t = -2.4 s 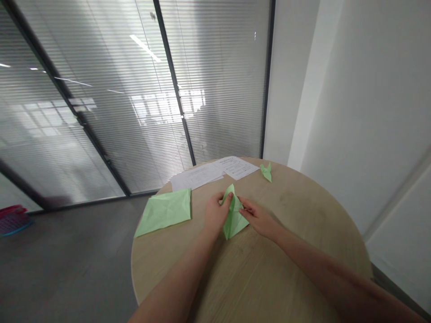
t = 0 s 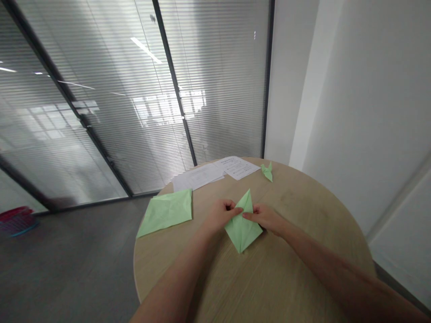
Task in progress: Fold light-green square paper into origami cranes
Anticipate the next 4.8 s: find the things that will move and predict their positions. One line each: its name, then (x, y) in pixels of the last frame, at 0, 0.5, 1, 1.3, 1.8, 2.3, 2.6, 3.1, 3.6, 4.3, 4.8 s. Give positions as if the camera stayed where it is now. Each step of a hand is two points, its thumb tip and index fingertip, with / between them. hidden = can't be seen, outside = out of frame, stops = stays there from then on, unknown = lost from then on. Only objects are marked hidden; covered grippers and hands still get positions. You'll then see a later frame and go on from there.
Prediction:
partly folded light-green origami paper: (243, 226) (245, 236) (246, 245) (247, 246) (247, 243) (246, 244) (247, 218) (244, 202) (243, 196) (244, 205) (244, 209)
left hand: (243, 209)/(235, 215) (246, 212)/(242, 216) (242, 201)/(240, 209) (236, 198)/(237, 202) unknown

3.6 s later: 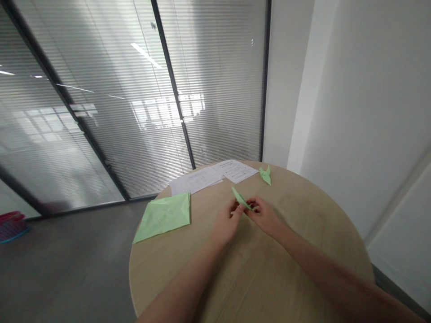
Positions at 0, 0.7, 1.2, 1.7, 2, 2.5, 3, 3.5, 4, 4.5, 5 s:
partly folded light-green origami paper: (242, 200) (243, 209) (243, 213) (241, 211) (239, 209) (238, 210) (233, 207) (231, 206) (234, 207) (240, 211) (243, 213)
left hand: (243, 206)/(244, 201) (240, 206)/(241, 206) (245, 209)/(245, 208) (246, 210)/(245, 208) (239, 204)/(240, 206) (239, 206)/(239, 207) (235, 202)/(235, 205) (232, 201)/(232, 202) (235, 202)/(235, 204) (240, 205)/(241, 209) (244, 209)/(244, 213)
right hand: (244, 209)/(244, 205) (249, 204)/(251, 201) (247, 209)/(251, 209) (246, 209)/(248, 207) (246, 206)/(244, 206) (244, 211)/(248, 216) (244, 219)/(239, 211) (247, 223)/(239, 200) (250, 216)/(242, 203) (245, 208)/(248, 213) (245, 209)/(247, 213)

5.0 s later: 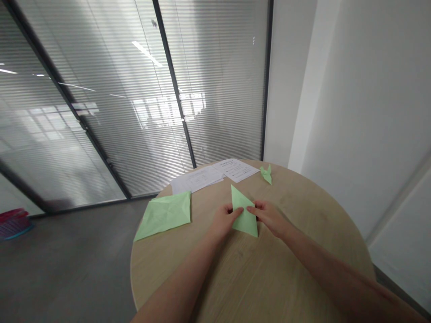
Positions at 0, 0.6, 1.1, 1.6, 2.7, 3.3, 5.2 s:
partly folded light-green origami paper: (244, 212) (246, 211) (251, 210) (250, 210) (247, 208) (249, 201) (254, 201)
left hand: (244, 208)/(245, 212) (240, 206)/(237, 200) (242, 213)/(247, 211) (239, 221)/(249, 221) (242, 206)/(234, 192) (251, 213)/(247, 225) (249, 213)/(245, 227)
right hand: (245, 208)/(247, 212) (246, 207)/(244, 209) (249, 205)/(246, 206) (247, 206)/(244, 210) (246, 207)/(242, 208) (248, 202)/(246, 204) (250, 201)/(249, 204)

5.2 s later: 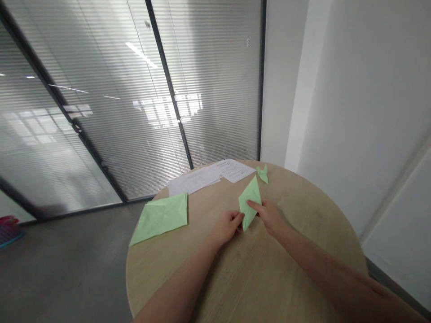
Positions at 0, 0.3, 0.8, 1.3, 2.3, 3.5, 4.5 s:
partly folded light-green origami paper: (250, 202) (253, 200) (252, 198) (255, 196) (253, 197) (245, 208) (243, 211)
left hand: (245, 213)/(242, 228) (247, 217)/(244, 230) (247, 217)/(244, 228) (246, 218)/(243, 226) (249, 217)/(245, 226) (238, 209)/(238, 199) (239, 210)/(237, 209)
right hand: (246, 202)/(246, 205) (249, 199)/(248, 201) (249, 198)/(249, 200) (251, 196)/(251, 198) (249, 198)/(248, 201) (242, 207)/(239, 209) (240, 213)/(237, 211)

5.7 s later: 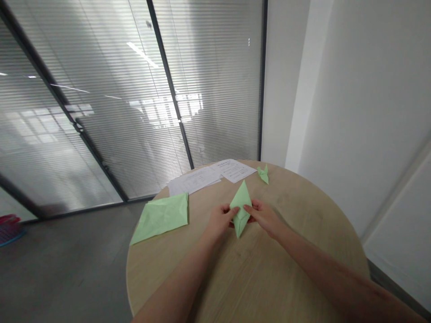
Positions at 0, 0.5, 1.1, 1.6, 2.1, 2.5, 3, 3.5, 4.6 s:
left hand: (240, 207)/(238, 213) (235, 202)/(238, 212) (233, 204)/(235, 213) (239, 208)/(238, 215) (236, 204)/(238, 212) (236, 203)/(236, 207) (237, 211)/(238, 202) (234, 205)/(233, 205) (234, 217)/(236, 198)
right hand: (242, 206)/(239, 208) (243, 204)/(240, 208) (244, 206)/(241, 210) (243, 207)/(241, 211) (245, 204)/(243, 210) (246, 204)/(243, 209) (248, 201)/(244, 206) (243, 209)/(238, 208) (242, 211)/(242, 194)

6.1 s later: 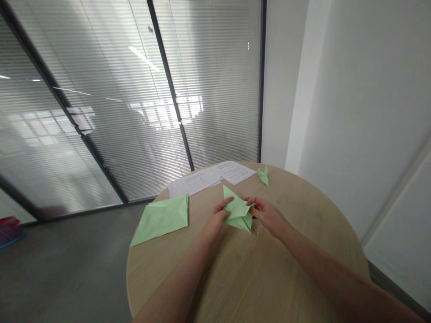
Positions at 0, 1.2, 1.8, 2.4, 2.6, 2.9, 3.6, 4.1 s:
partly folded light-green origami paper: (238, 211) (236, 214) (235, 214) (242, 215) (241, 214) (239, 213) (237, 219) (239, 223)
left hand: (231, 212)/(234, 200) (232, 207)/(236, 206) (228, 206)/(235, 204) (234, 210)/(241, 203) (233, 209)/(240, 204) (230, 202)/(237, 205) stops
right hand: (247, 209)/(247, 207) (246, 205)/(242, 200) (244, 211)/(239, 199) (244, 207)/(241, 207) (246, 203)/(242, 201) (248, 203)/(240, 202) (241, 211)/(236, 208) (239, 212)/(235, 204)

